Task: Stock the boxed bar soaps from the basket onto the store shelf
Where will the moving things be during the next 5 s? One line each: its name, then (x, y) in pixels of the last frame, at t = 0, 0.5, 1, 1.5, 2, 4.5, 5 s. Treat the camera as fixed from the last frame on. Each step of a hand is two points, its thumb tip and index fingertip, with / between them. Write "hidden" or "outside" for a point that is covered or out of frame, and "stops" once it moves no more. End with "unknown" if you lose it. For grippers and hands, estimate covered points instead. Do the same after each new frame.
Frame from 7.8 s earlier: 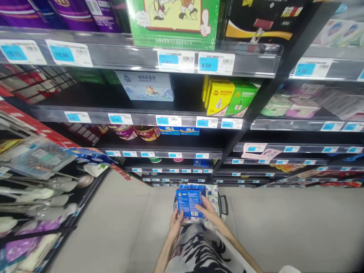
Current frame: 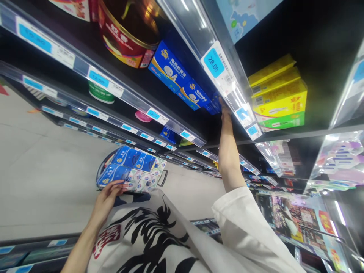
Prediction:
blue product box: hidden hidden hidden (217, 104) (218, 98) hidden (210, 107)
blue product box: (113, 175) (113, 175) (113, 175) (113, 175) (113, 175) hidden (122, 194)

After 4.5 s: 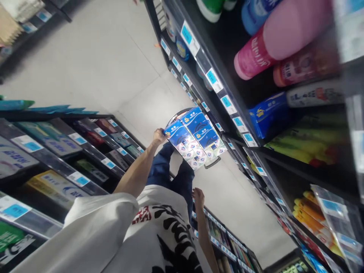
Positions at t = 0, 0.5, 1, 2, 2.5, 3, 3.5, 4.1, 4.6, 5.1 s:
blue product box: hidden (171, 155) (184, 164) (229, 244) (238, 251) (222, 245) (221, 246) (219, 249) (216, 241) outside

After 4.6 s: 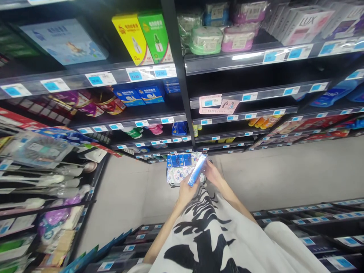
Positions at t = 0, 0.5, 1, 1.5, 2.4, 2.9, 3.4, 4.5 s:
blue product box: (197, 170) (198, 166) (205, 166) (214, 161) (208, 165) (203, 167) (181, 156) (171, 73)
left hand: (199, 179)/(198, 176) (201, 175)/(197, 173) (206, 175)/(199, 174) (206, 173)/(204, 167) (201, 174)/(196, 169) (198, 181)/(203, 179) (171, 172)/(175, 167) (156, 176)/(163, 172)
right hand: (207, 159)/(202, 161) (205, 167)/(201, 160) (227, 160)/(228, 151) (219, 170)/(220, 167) (219, 164)/(214, 162) (211, 162)/(208, 161) (187, 153)/(189, 156) (175, 68)/(170, 68)

